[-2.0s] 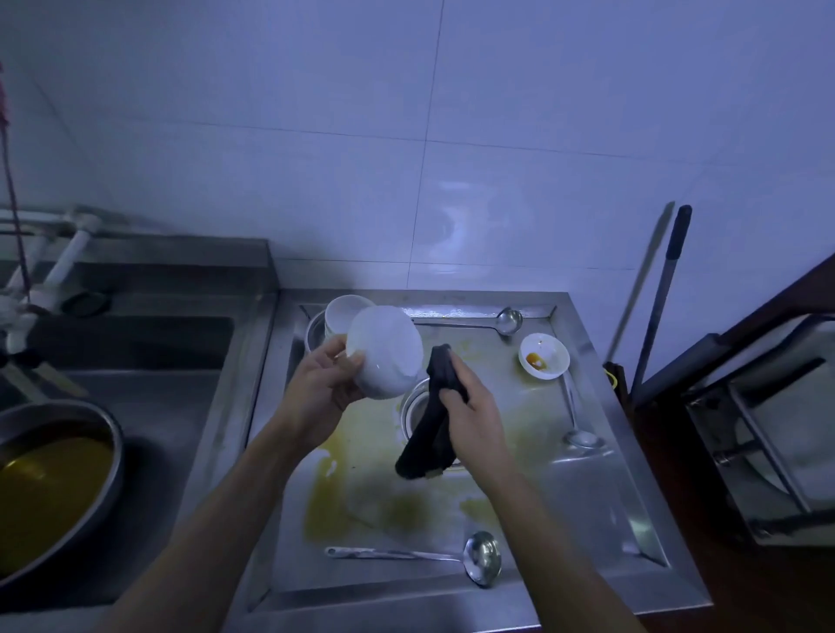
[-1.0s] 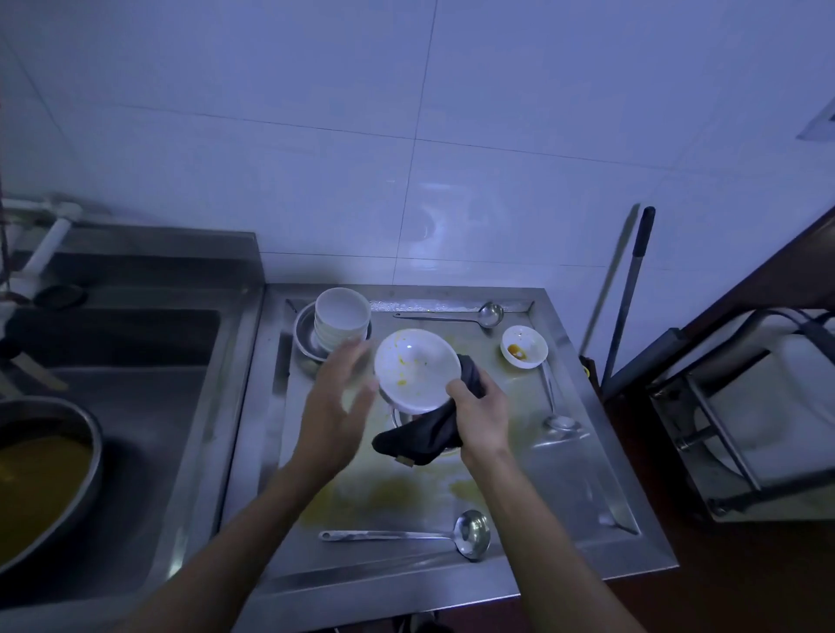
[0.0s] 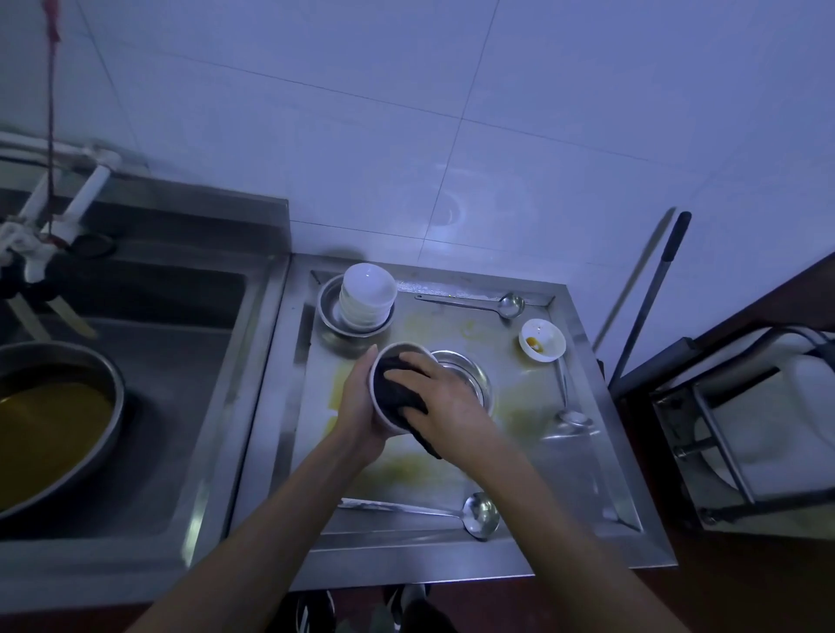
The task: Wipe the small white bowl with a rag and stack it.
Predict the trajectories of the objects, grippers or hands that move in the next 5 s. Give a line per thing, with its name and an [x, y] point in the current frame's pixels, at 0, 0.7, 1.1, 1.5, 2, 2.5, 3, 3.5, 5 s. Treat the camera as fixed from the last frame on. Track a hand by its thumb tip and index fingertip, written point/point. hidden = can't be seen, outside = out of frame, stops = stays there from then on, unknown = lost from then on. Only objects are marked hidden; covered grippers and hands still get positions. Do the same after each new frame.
small white bowl: [401, 384] [372, 351] [371, 363] [375, 337] [379, 352] [375, 371] [392, 345] [398, 369] [393, 384]
dark rag: [399, 392] [355, 427] [383, 353] [355, 410] [380, 352] [362, 403] [369, 420] [392, 390] [419, 385]
left hand: [376, 351]/[414, 360] [346, 333]/[363, 349] [372, 327]/[386, 338] [356, 318]/[361, 339] [377, 322]/[383, 329] [367, 338]/[373, 353] [374, 322]/[389, 341] [390, 337]/[399, 351] [391, 350]/[414, 350]
right hand: [410, 406]/[389, 371] [356, 386]/[338, 353] [395, 384]/[378, 343] [361, 374]/[337, 347] [396, 383]/[375, 350] [385, 417]/[354, 400] [386, 389]/[373, 358] [406, 409]/[386, 383] [433, 369]/[418, 343]

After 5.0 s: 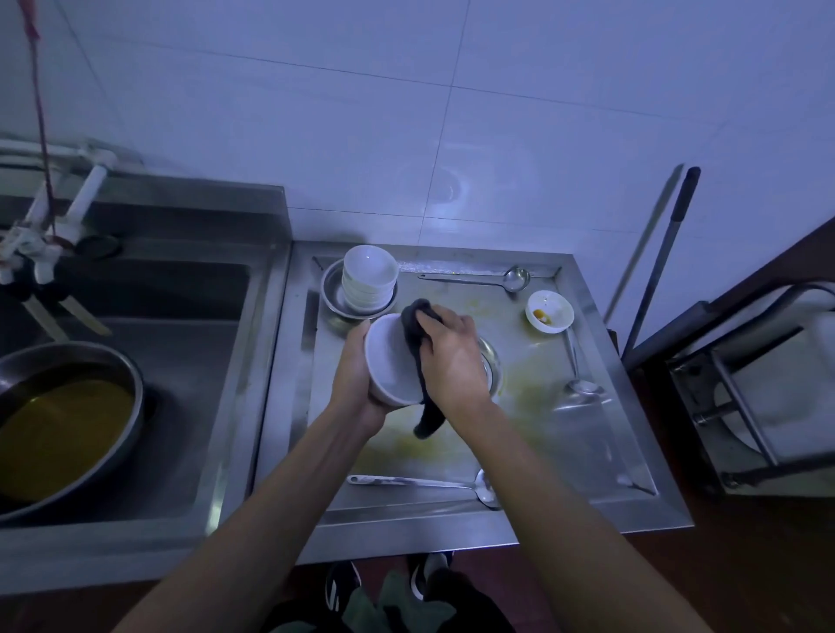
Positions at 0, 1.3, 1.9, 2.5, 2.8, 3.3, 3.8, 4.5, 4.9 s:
small white bowl: [394, 359] [390, 277] [380, 255] stops
small white bowl: [549, 312] [549, 312] [549, 312] [549, 312] [549, 312] [549, 312] [551, 310] [549, 315] [533, 300]
dark rag: [420, 359] [473, 358] [461, 307] [451, 322] [457, 326] [557, 332] [636, 330] [618, 311] [549, 271]
left hand: [389, 325]/[412, 325] [381, 250]/[378, 255] [363, 235]/[363, 240] [359, 252]/[354, 252] [390, 279]/[388, 273] [499, 328]/[506, 323] [547, 336]/[551, 330] [560, 303]/[556, 309] [536, 302]/[553, 292]
right hand: [433, 342]/[418, 318] [486, 340]/[471, 330] [467, 296]/[450, 280] [458, 314]/[444, 297] [468, 315]/[455, 297] [570, 324]/[563, 302] [644, 330]/[647, 306] [628, 309]/[617, 290] [563, 280]/[549, 263]

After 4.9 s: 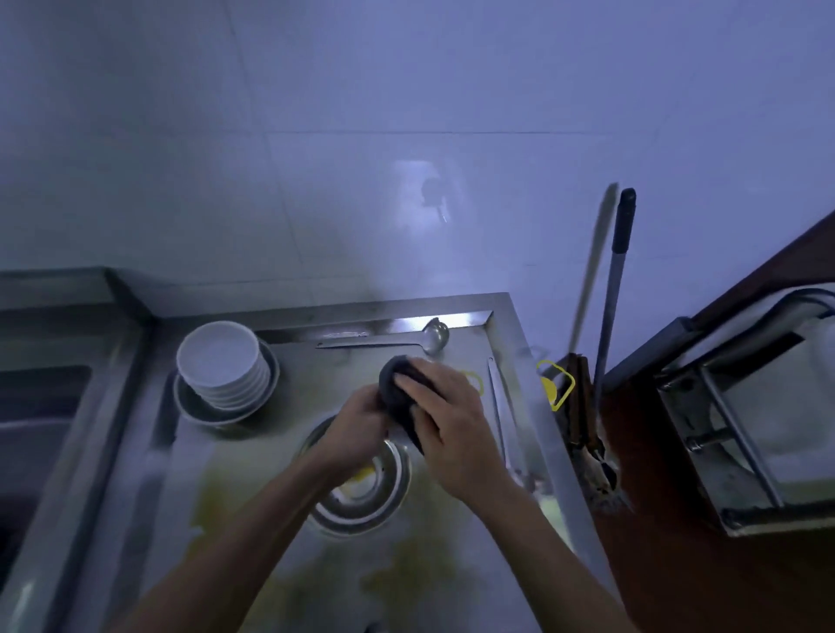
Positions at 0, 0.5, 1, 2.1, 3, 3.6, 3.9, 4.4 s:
small white bowl: [417, 396] [340, 396] [343, 418] [362, 374] [392, 464] [389, 410] [358, 383] [366, 447]
dark rag: [399, 389] [362, 431] [361, 410] [403, 415] [390, 407] [424, 450] [392, 405] [419, 460]
left hand: [397, 422]/[420, 405] [324, 405]/[340, 387] [340, 415]/[354, 402] [341, 367]/[360, 359] [395, 446]/[413, 428] [384, 416]/[393, 392] [346, 396]/[370, 381] [347, 458]/[367, 421]
right hand: [416, 403]/[400, 375] [380, 380]/[367, 356] [365, 364]/[350, 342] [415, 412]/[410, 374] [408, 429]/[379, 398] [441, 389]/[429, 358] [399, 433]/[388, 396] [421, 406]/[396, 373]

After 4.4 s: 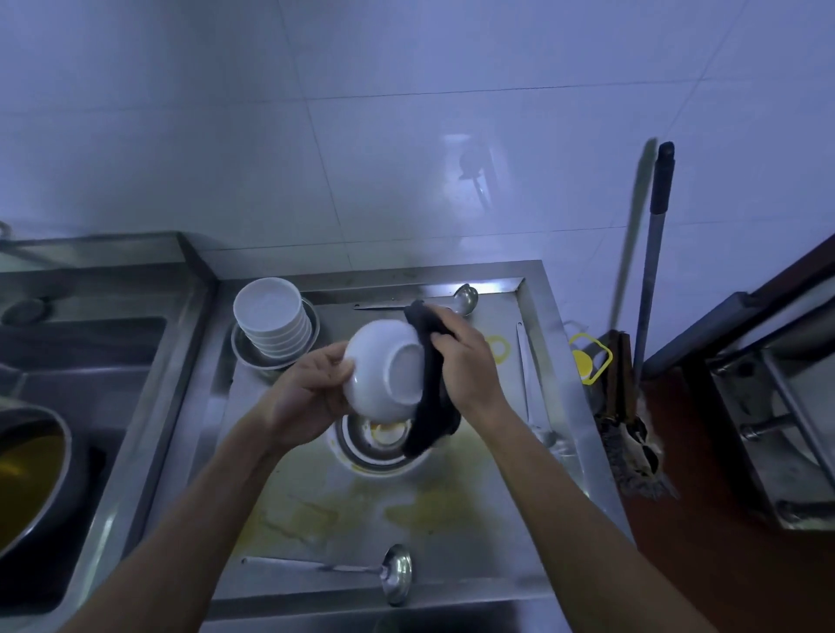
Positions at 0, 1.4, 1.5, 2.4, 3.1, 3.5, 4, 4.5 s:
small white bowl: [385, 369] [318, 386] [310, 391] [272, 409] [252, 409] [256, 412] [262, 410] [263, 408]
dark rag: [432, 385] [345, 446] [338, 453] [304, 410] [279, 433] [244, 487] [277, 490] [288, 419]
left hand: [365, 368]/[387, 347] [272, 365]/[324, 364] [260, 368]/[316, 366] [257, 370]/[297, 377] [227, 376]/[273, 374] [251, 376]/[253, 411] [248, 381]/[275, 380] [256, 371]/[271, 389]
right hand: [436, 338]/[413, 307] [357, 398]/[360, 368] [343, 401]/[354, 372] [315, 448]/[302, 396] [293, 442]/[282, 418] [251, 449]/[238, 429] [285, 444]/[274, 433] [301, 444]/[287, 419]

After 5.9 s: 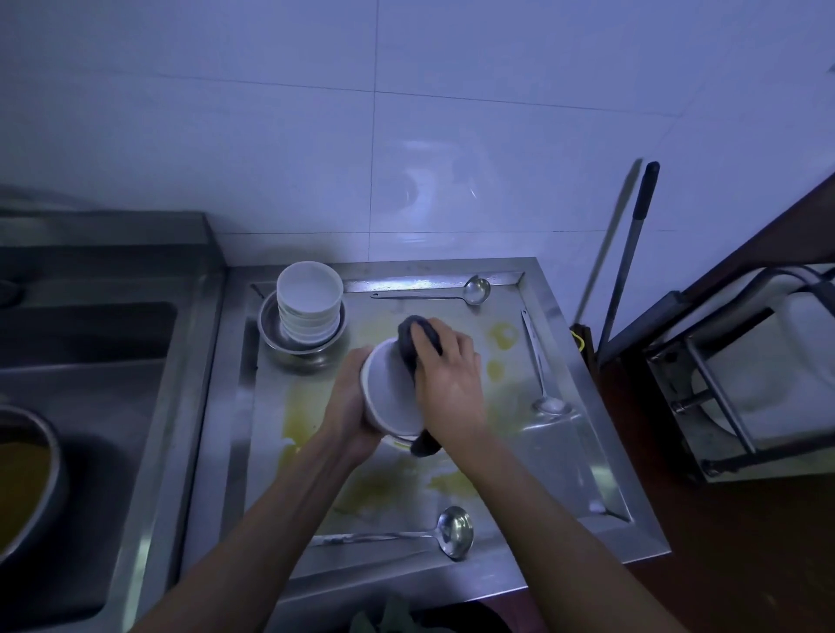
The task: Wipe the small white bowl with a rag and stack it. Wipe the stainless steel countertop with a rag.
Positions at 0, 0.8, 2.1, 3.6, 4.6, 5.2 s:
small white bowl: [393, 388] [393, 357] [316, 306] [312, 280] stops
dark rag: [415, 350] [399, 367] [383, 344] [380, 357] [452, 392] [597, 461]
left hand: [382, 351]/[409, 354] [395, 329]/[409, 335] [293, 279]/[302, 281] [282, 274]/[279, 271] [440, 417]/[448, 385] [581, 463]/[586, 452]
right hand: [424, 368]/[418, 333] [405, 386]/[400, 344] [405, 328]/[392, 304] [397, 342]/[385, 324] [474, 380]/[466, 354] [622, 451]/[628, 430]

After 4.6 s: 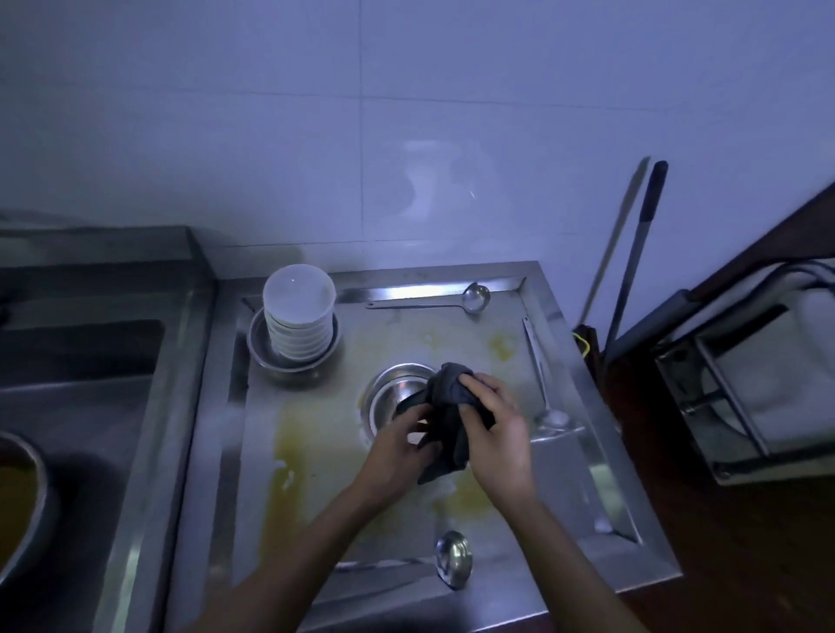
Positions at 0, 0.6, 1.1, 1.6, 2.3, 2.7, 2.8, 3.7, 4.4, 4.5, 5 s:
dark rag: [446, 418] [602, 485] [576, 509] [581, 495] stops
steel ladle: [540, 378] [540, 378] [540, 378] [542, 380] [529, 378] [454, 441] [429, 473] [400, 562] [404, 564] [405, 566] [415, 561]
steel ladle: [402, 561] [402, 561] [402, 561] [402, 561] [402, 561] [402, 561] [402, 561] [396, 570] [401, 573] [401, 575] [414, 575]
left hand: [435, 444]/[443, 410] [586, 486]/[592, 474] [555, 482]/[553, 473] [519, 430]/[521, 422] [483, 441]/[485, 432] [396, 460]/[396, 442] [353, 492]/[347, 466] [311, 606]/[320, 579] [313, 613]/[318, 598] [318, 604]/[326, 594] [368, 596]/[355, 624]
right hand: [469, 406]/[460, 379] [629, 476]/[635, 452] [601, 503]/[602, 482] [557, 384]/[557, 379] [531, 370]/[543, 377] [459, 443]/[455, 446] [436, 479]/[418, 473] [383, 585]/[376, 559] [408, 598]/[395, 583] [398, 601]/[396, 582] [448, 594]/[421, 579]

